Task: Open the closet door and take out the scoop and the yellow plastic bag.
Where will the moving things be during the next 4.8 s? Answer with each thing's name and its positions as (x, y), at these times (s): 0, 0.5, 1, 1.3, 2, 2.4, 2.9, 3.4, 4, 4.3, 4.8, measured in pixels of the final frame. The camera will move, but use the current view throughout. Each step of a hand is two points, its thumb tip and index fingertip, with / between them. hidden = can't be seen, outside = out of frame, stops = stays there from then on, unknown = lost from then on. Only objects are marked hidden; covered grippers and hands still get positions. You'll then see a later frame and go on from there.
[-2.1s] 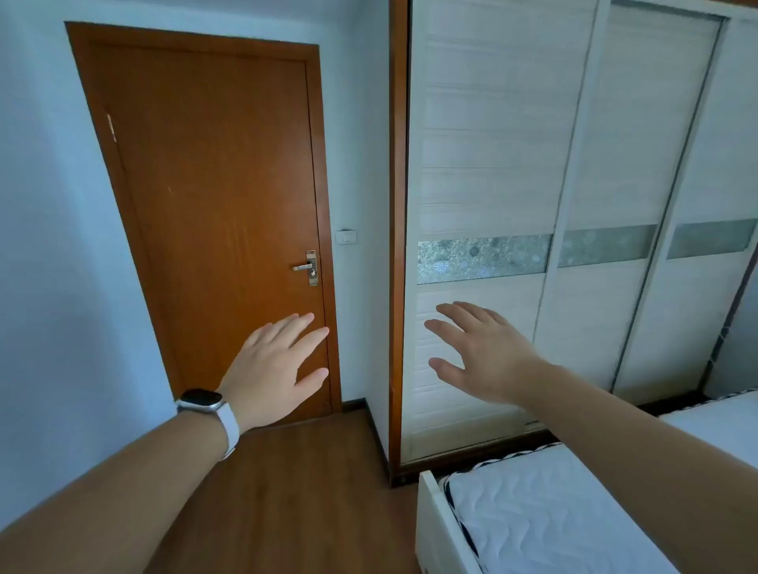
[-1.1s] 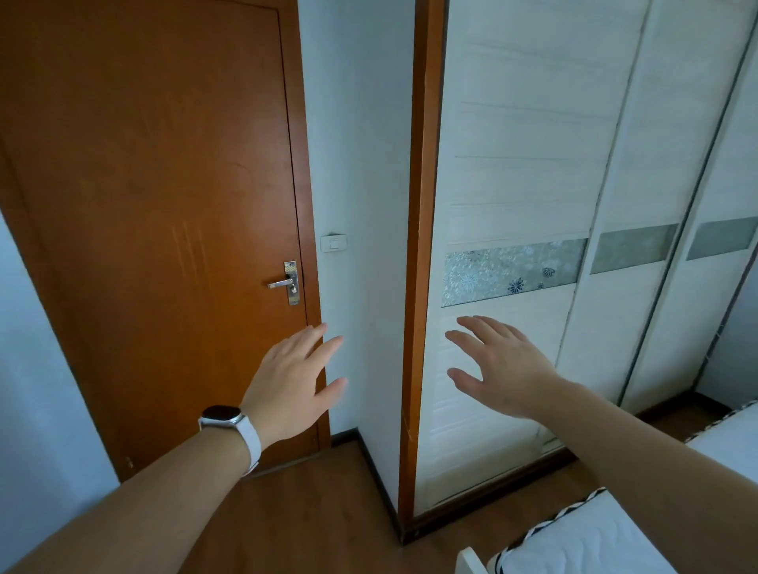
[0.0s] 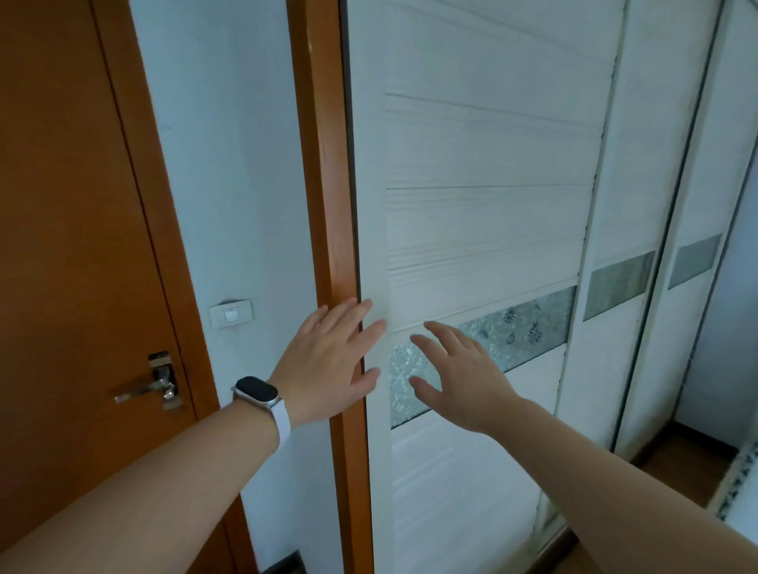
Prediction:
white sliding closet door: (486, 272) (486, 272) (483, 276) (484, 276) (485, 277) (503, 271) (533, 264) (572, 256) (606, 249) (615, 250) (620, 251)
left hand: (378, 369)/(381, 324) (359, 320)/(370, 277) (377, 308)/(387, 265) (377, 310)/(390, 267) (374, 315)/(379, 250) (407, 308)/(419, 251) (453, 296)/(459, 247) (512, 280)/(520, 239) (560, 266)/(566, 220) (575, 262)/(581, 220) (573, 262)/(580, 227)
right hand: (415, 379)/(416, 338) (387, 318)/(396, 280) (385, 314)/(398, 274) (390, 315)/(407, 273) (365, 334)/(399, 282) (389, 328)/(423, 280) (439, 310)/(467, 270) (499, 290)/(523, 256) (547, 274)/(568, 246) (562, 271)/(582, 242) (565, 271)/(583, 245)

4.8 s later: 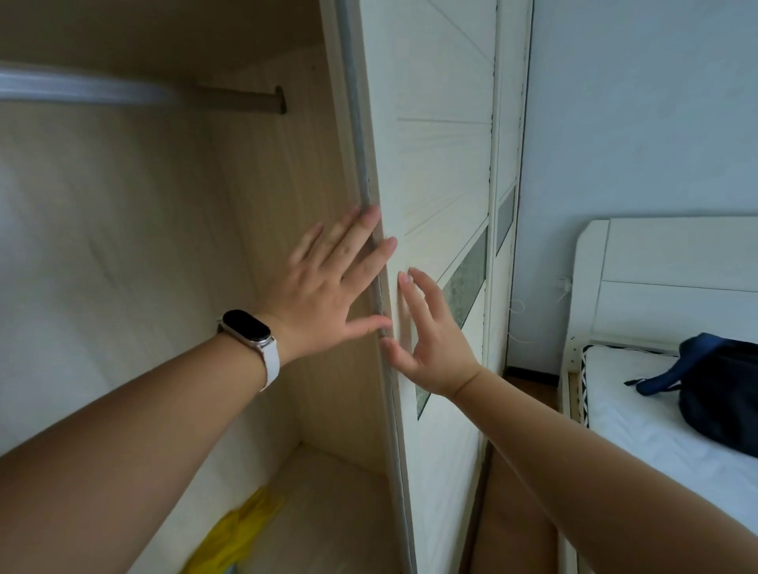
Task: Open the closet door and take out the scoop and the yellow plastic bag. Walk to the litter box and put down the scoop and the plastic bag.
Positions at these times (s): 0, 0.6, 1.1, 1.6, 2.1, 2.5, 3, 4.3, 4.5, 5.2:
white sliding closet door: (444, 231) outside outside outside outside outside outside outside outside hidden
yellow plastic bag: (231, 535) (231, 535) (231, 535) (231, 535) (231, 535) (230, 543) (250, 554) outside outside outside
left hand: (389, 315)/(385, 232) (160, 519)/(166, 471) outside outside outside outside outside outside outside unknown
right hand: (379, 330)/(399, 268) (278, 465)/(276, 423) (224, 540)/(228, 508) (238, 573)/(231, 550) (255, 571)/(243, 550) (238, 569)/(237, 556) (254, 570)/(263, 568) outside outside outside

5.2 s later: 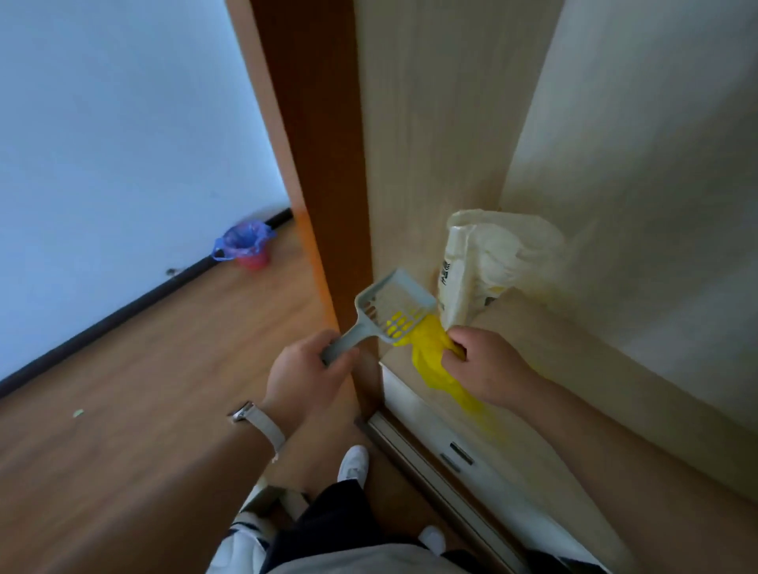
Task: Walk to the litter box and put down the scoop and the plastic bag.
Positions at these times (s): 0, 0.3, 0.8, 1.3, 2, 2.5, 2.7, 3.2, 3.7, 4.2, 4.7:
gray-green slotted litter scoop: (383, 315) (282, 342) (169, 272) (125, 232) (10, 219) outside outside outside outside outside hidden
yellow plastic bag: (436, 355) (347, 372) (224, 310) (182, 280) (97, 255) outside outside outside outside outside outside
left hand: (351, 349)/(345, 351) (260, 382)/(254, 386) (172, 322)/(165, 329) (135, 286)/(131, 294) (44, 275)/(46, 283) outside outside outside outside outside outside
right hand: (446, 351)/(469, 356) (359, 364)/(380, 365) (241, 317)/(256, 314) (202, 283)/(211, 283) (118, 254)/(132, 250) (12, 233)/(11, 224) outside outside outside outside outside

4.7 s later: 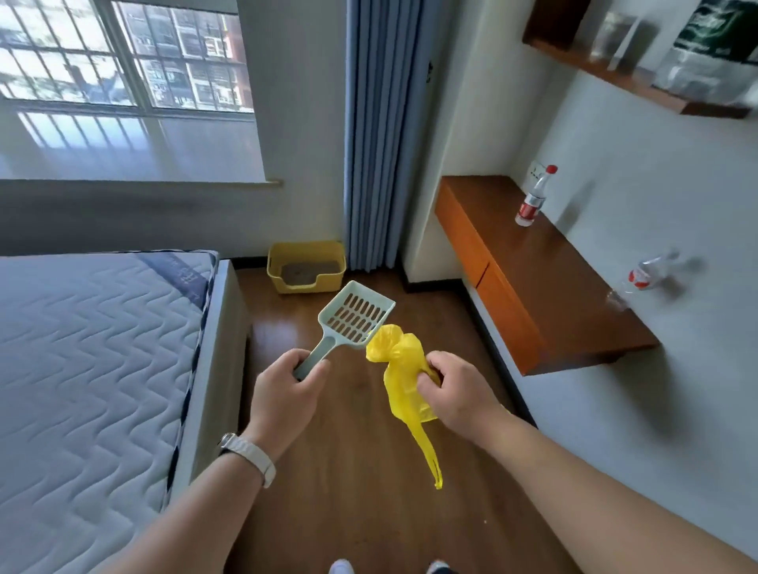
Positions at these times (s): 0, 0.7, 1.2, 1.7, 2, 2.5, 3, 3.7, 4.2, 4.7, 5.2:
gray-green slotted litter scoop: (348, 322) (292, 204) (285, 156) (247, 127) (250, 123) (276, 171) (299, 244) (303, 269) (302, 268) (301, 256) (301, 256)
yellow plastic bag: (406, 375) (336, 257) (333, 210) (285, 170) (288, 164) (307, 206) (320, 263) (321, 272) (319, 269) (309, 262) (302, 262)
left hand: (324, 362)/(323, 371) (277, 253)/(277, 258) (272, 199)/(273, 202) (243, 164)/(242, 166) (247, 157)/(246, 159) (272, 196)/(271, 199) (295, 261)/(295, 264) (300, 281)/(299, 285) (301, 279)/(297, 282) (298, 256)/(296, 254) (293, 252)/(293, 253)
right hand: (420, 373)/(430, 386) (345, 256)/(352, 262) (340, 208)/(346, 214) (292, 170)/(294, 171) (295, 163)/(300, 166) (313, 205)/(318, 207) (324, 261)/(329, 263) (325, 267)/(328, 268) (322, 265)/(325, 267) (312, 259)/(316, 261) (303, 254)/(303, 254)

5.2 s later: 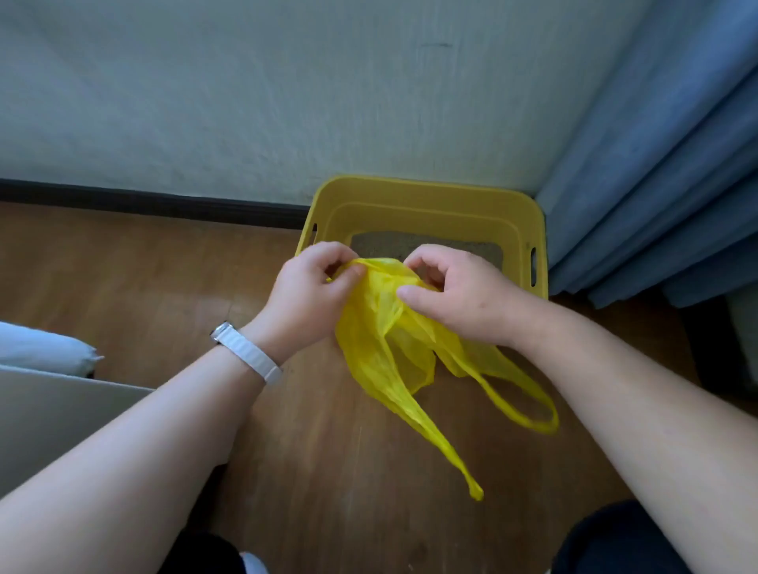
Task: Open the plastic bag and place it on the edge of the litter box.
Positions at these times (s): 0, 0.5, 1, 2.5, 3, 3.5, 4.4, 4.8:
yellow plastic bag: (388, 322) (395, 270) (381, 265) (391, 264) (396, 278) (396, 273) (354, 361) (364, 363)
left hand: (360, 264)/(360, 271) (400, 273)/(374, 239) (308, 255)/(316, 246) (302, 253)/(296, 250) (327, 275)/(314, 236) (320, 250)/(335, 234) (311, 311)/(310, 303) (320, 303)/(317, 302)
right hand: (399, 290)/(401, 284) (412, 263)/(417, 273) (431, 261)/(450, 280) (502, 261)/(486, 257) (464, 243)/(452, 243) (479, 249)/(472, 234) (417, 360)/(407, 328) (434, 390)/(432, 367)

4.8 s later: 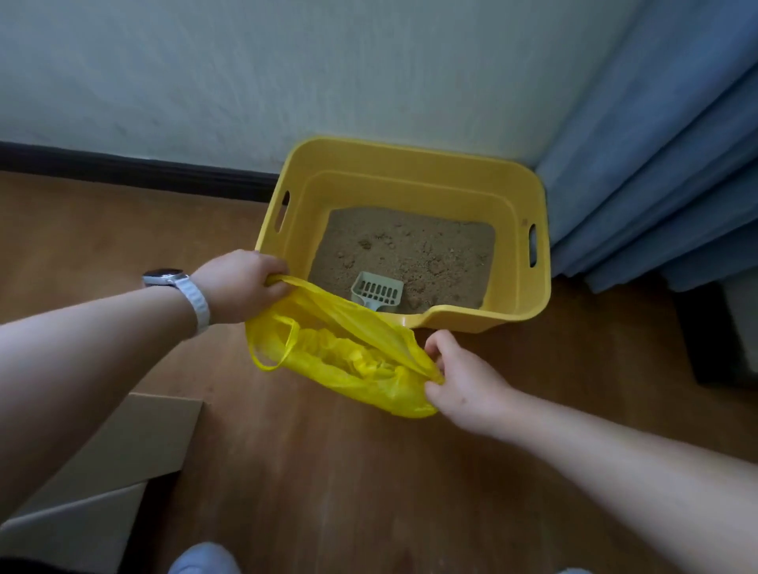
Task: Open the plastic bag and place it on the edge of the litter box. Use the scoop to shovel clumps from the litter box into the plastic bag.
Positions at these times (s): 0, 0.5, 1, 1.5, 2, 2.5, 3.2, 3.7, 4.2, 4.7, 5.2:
gray-green slotted litter scoop: (375, 293) (375, 293) (365, 284) (362, 285) (387, 286) (407, 288) (409, 285) (444, 244) (420, 260) (423, 244) (456, 221)
yellow plastic bag: (343, 352) (324, 362) (304, 354) (303, 351) (314, 346) (318, 341) (322, 343) (321, 340) (317, 337) (320, 333) (326, 334)
left hand: (291, 281)/(288, 281) (288, 288)/(289, 280) (280, 281)/(290, 277) (286, 283)/(281, 293) (281, 282)/(287, 285) (295, 299)/(284, 290) (297, 295)/(289, 290) (299, 289)/(289, 290) (300, 289)/(288, 295) (306, 292)/(289, 293) (310, 290)/(290, 292)
right hand: (425, 383)/(423, 356) (387, 299)/(393, 305) (346, 322)/(360, 310) (376, 312)/(378, 296) (399, 288)/(401, 287) (429, 289)/(443, 288) (445, 290)/(452, 293) (480, 241)/(484, 241) (457, 254)/(464, 255) (456, 231)/(462, 233) (492, 212)/(507, 213)

